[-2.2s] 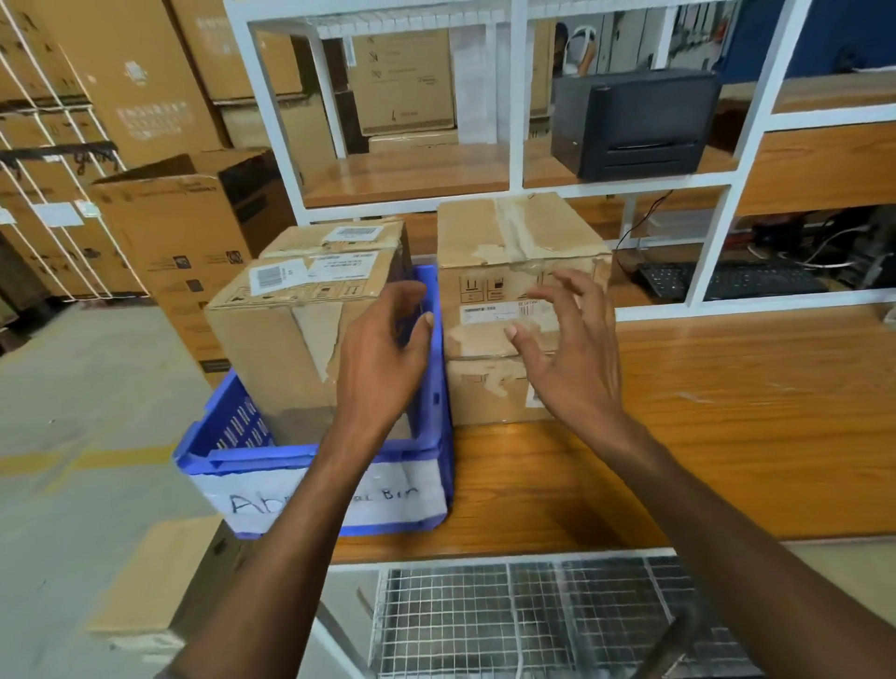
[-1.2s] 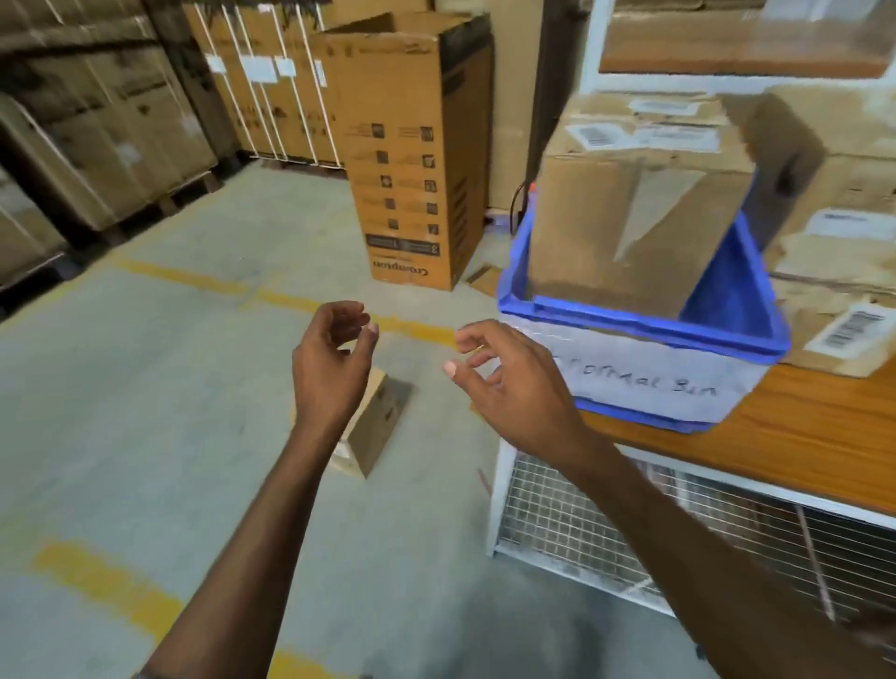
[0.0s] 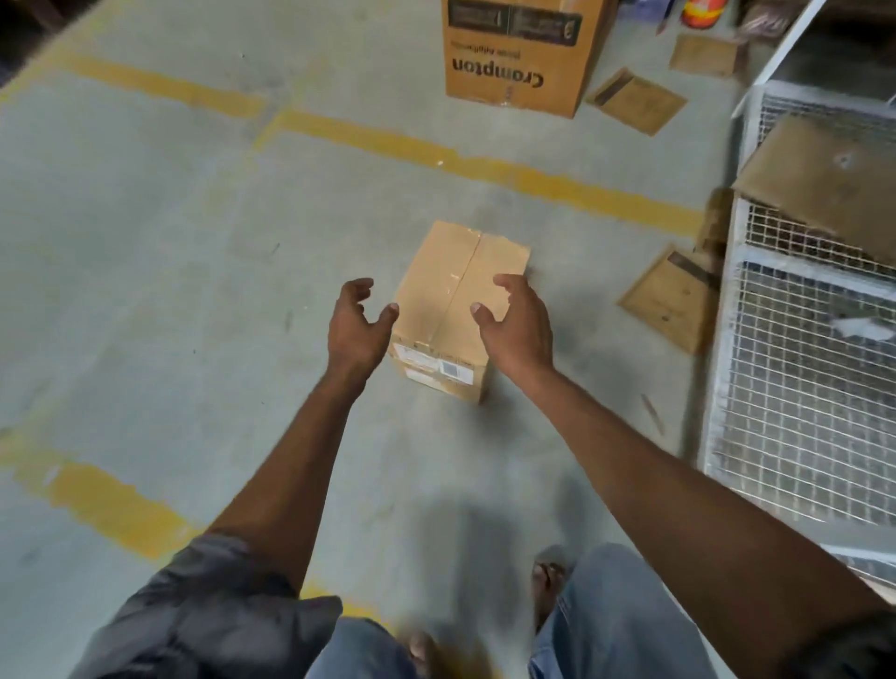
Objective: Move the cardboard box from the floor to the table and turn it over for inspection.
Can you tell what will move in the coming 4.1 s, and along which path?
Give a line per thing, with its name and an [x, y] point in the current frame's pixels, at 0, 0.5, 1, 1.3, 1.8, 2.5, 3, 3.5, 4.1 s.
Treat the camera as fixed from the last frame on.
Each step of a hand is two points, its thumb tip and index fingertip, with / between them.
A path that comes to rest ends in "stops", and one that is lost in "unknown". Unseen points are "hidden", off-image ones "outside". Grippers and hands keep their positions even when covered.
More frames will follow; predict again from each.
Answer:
taped PICO cardboard box: [456, 300] [454, 307] [456, 256] [447, 113] hidden hidden hidden hidden hidden
left hand: [393, 304]/[368, 284] [414, 323]/[394, 326] [423, 286]/[377, 282] [424, 187]/[363, 116] unknown
right hand: [475, 305]/[494, 282] [468, 342]/[500, 328] [493, 295]/[530, 270] [480, 220]/[529, 108] unknown

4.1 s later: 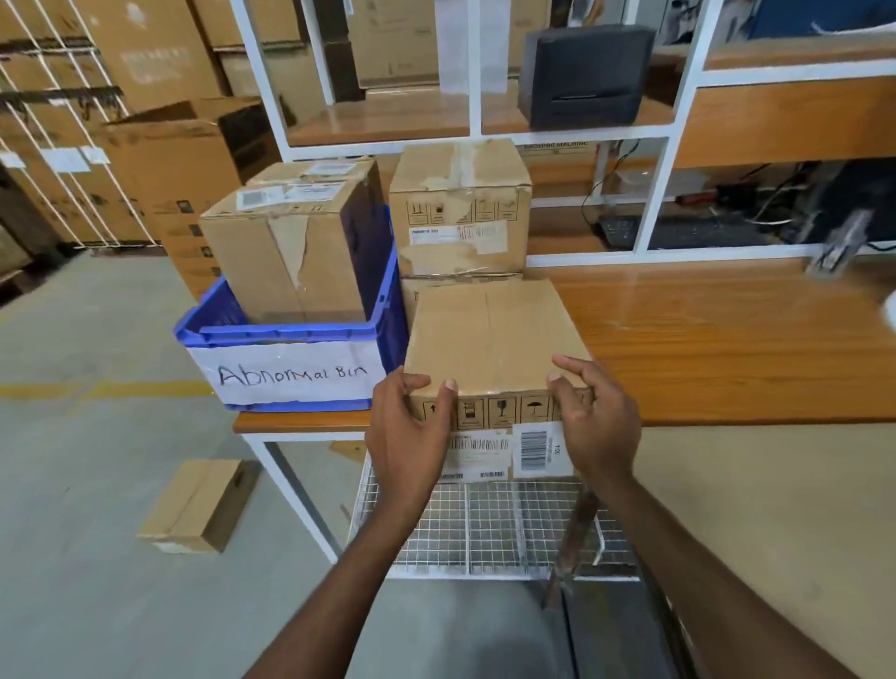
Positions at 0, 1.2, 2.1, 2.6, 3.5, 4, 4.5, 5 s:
taped PICO cardboard box: [493, 371] [490, 362] [496, 370] [494, 374] [497, 351] [503, 378] [497, 375] [515, 358]
left hand: [449, 381]/[426, 381] [470, 341]/[421, 337] [467, 313]/[417, 302] [465, 281]/[420, 283] [460, 241]/[412, 229] [461, 311]/[423, 284] [462, 388]/[428, 339] [475, 316]/[438, 271]
right hand: [558, 377]/[555, 360] [511, 334]/[558, 338] [502, 296]/[553, 302] [504, 274]/[551, 287] [534, 243]/[576, 252] [527, 305]/[560, 286] [532, 373]/[576, 340] [562, 306]/[594, 282]

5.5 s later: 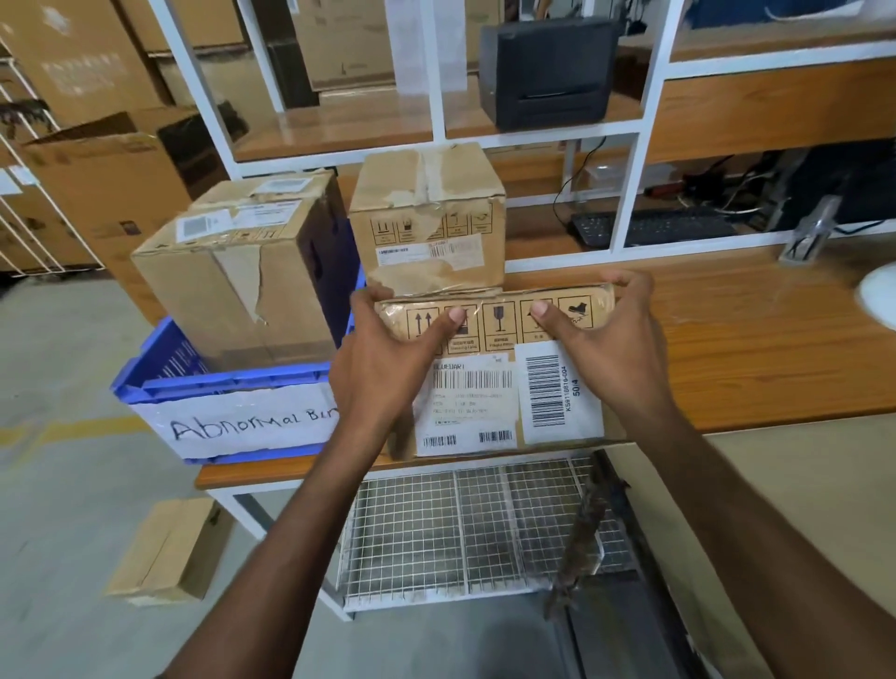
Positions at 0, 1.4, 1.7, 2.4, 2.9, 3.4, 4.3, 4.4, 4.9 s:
taped PICO cardboard box: [497, 372] [480, 328] [495, 331] [510, 414] [507, 405] [515, 422] [495, 389] stops
left hand: [461, 303]/[394, 291] [470, 335]/[430, 258] [463, 357]/[412, 288] [473, 320]/[417, 298] [468, 305]/[416, 290] [472, 357]/[419, 308] [473, 388]/[463, 357] [472, 393]/[461, 360] [482, 413]/[462, 369]
right hand: [536, 303]/[596, 277] [505, 317]/[539, 235] [531, 357]/[571, 270] [518, 324]/[584, 268] [503, 303]/[558, 268] [512, 363]/[560, 305] [513, 371]/[531, 341] [515, 377]/[533, 345] [514, 396]/[532, 355]

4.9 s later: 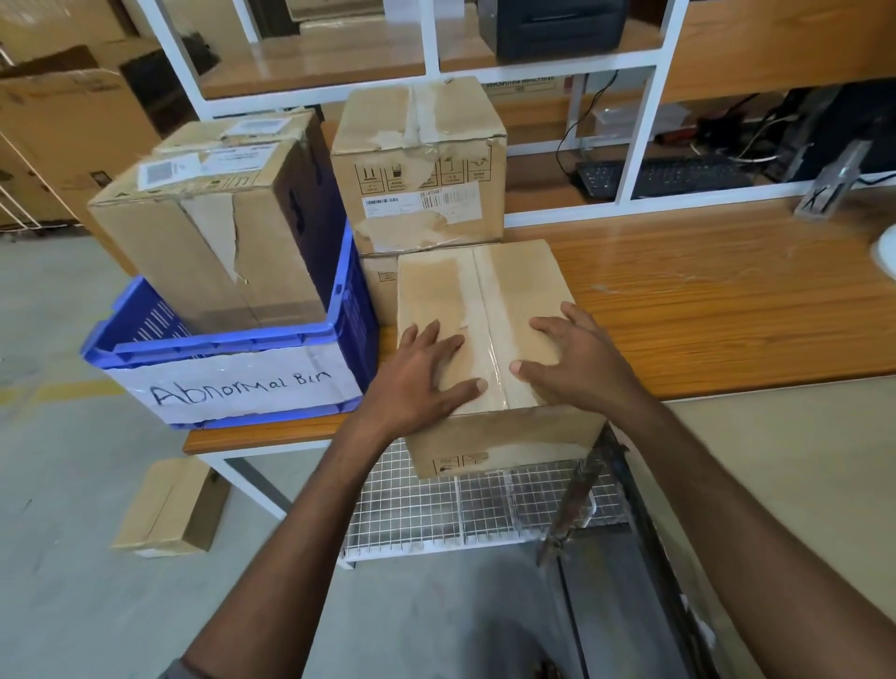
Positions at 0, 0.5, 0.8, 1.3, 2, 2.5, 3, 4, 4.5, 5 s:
taped PICO cardboard box: [493, 356] [488, 358] [485, 358] [489, 361] [500, 299] [490, 294] [483, 288] [485, 289] [485, 287] [516, 269]
left hand: [479, 379]/[458, 332] [495, 384]/[471, 346] [490, 415]/[476, 362] [487, 403]/[473, 361] [460, 193]/[430, 193] [479, 214]/[450, 180] [509, 297]/[470, 210] [478, 300]/[459, 240] [420, 273]/[399, 250] [447, 278]/[417, 218]
right hand: [513, 361]/[532, 317] [516, 363]/[534, 328] [515, 395]/[526, 356] [522, 398]/[536, 351] [517, 191]/[559, 179] [507, 193]/[535, 161] [505, 237]/[508, 209] [519, 297]/[518, 225] [528, 265]/[551, 229] [556, 294]/[641, 199]

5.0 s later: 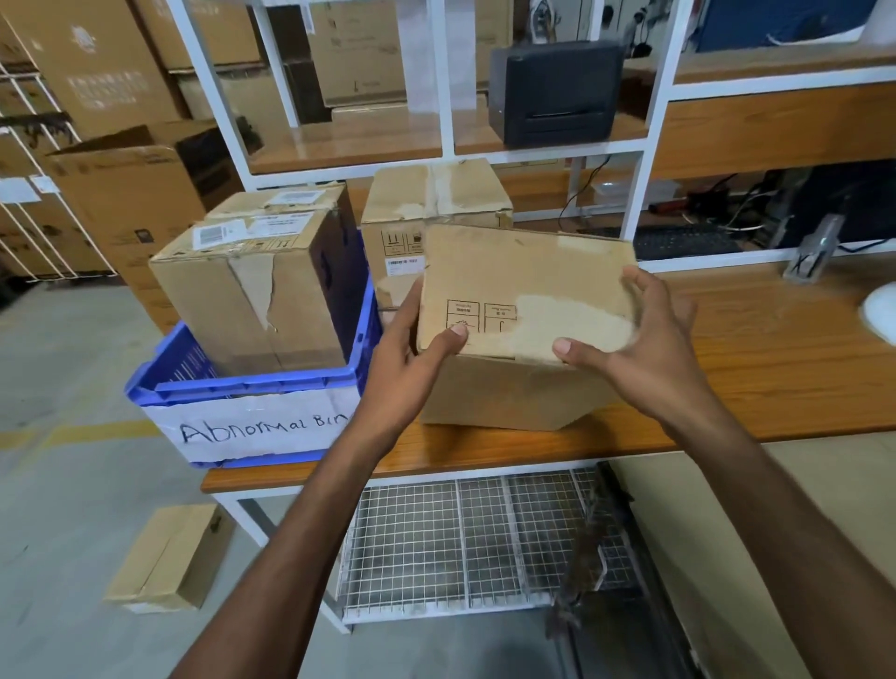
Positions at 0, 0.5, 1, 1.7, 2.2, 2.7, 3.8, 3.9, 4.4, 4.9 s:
taped PICO cardboard box: [521, 322] [548, 321] [540, 345] [543, 407] [537, 405] [541, 399] [534, 397] [536, 400] [536, 397] [526, 391]
left hand: [461, 328]/[436, 277] [466, 286]/[469, 247] [471, 305]/[486, 268] [522, 413]/[515, 359] [512, 318]/[487, 294] [506, 301]/[484, 281] [508, 341]/[497, 318] [508, 351]/[499, 326] [527, 383]/[510, 355] [541, 465]/[519, 360]
right hand: [555, 344]/[627, 265] [575, 390]/[681, 262] [569, 444]/[669, 317] [595, 363]/[590, 372] [524, 310]/[532, 280] [511, 299]/[520, 278] [538, 336]/[533, 314] [542, 341]/[536, 317] [540, 384]/[540, 342] [557, 466]/[544, 357]

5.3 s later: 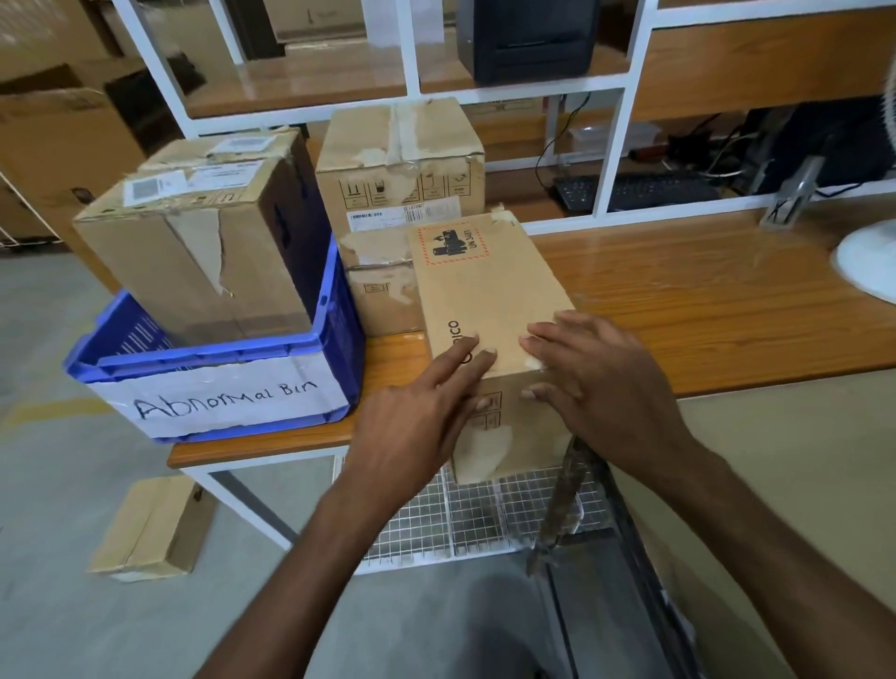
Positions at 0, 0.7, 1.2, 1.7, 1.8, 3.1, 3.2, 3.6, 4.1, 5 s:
taped PICO cardboard box: [493, 336] [493, 339] [500, 321] [479, 313] [479, 314] [488, 331] [492, 335] [493, 325] [494, 342] [470, 357]
left hand: [484, 394]/[487, 349] [473, 390]/[421, 321] [453, 257]/[425, 201] [465, 342]/[441, 271] [472, 331]/[435, 267] [478, 263]/[390, 202] [479, 273]/[406, 218] [477, 344]/[413, 283] [483, 440]/[423, 345] [461, 424]/[416, 333]
right hand: [523, 387]/[525, 334] [529, 378]/[564, 311] [510, 273]/[520, 216] [518, 301]/[515, 268] [507, 326]/[530, 266] [501, 262]/[549, 212] [505, 275]/[541, 232] [507, 320]/[560, 256] [509, 399]/[553, 328] [500, 406]/[539, 304]

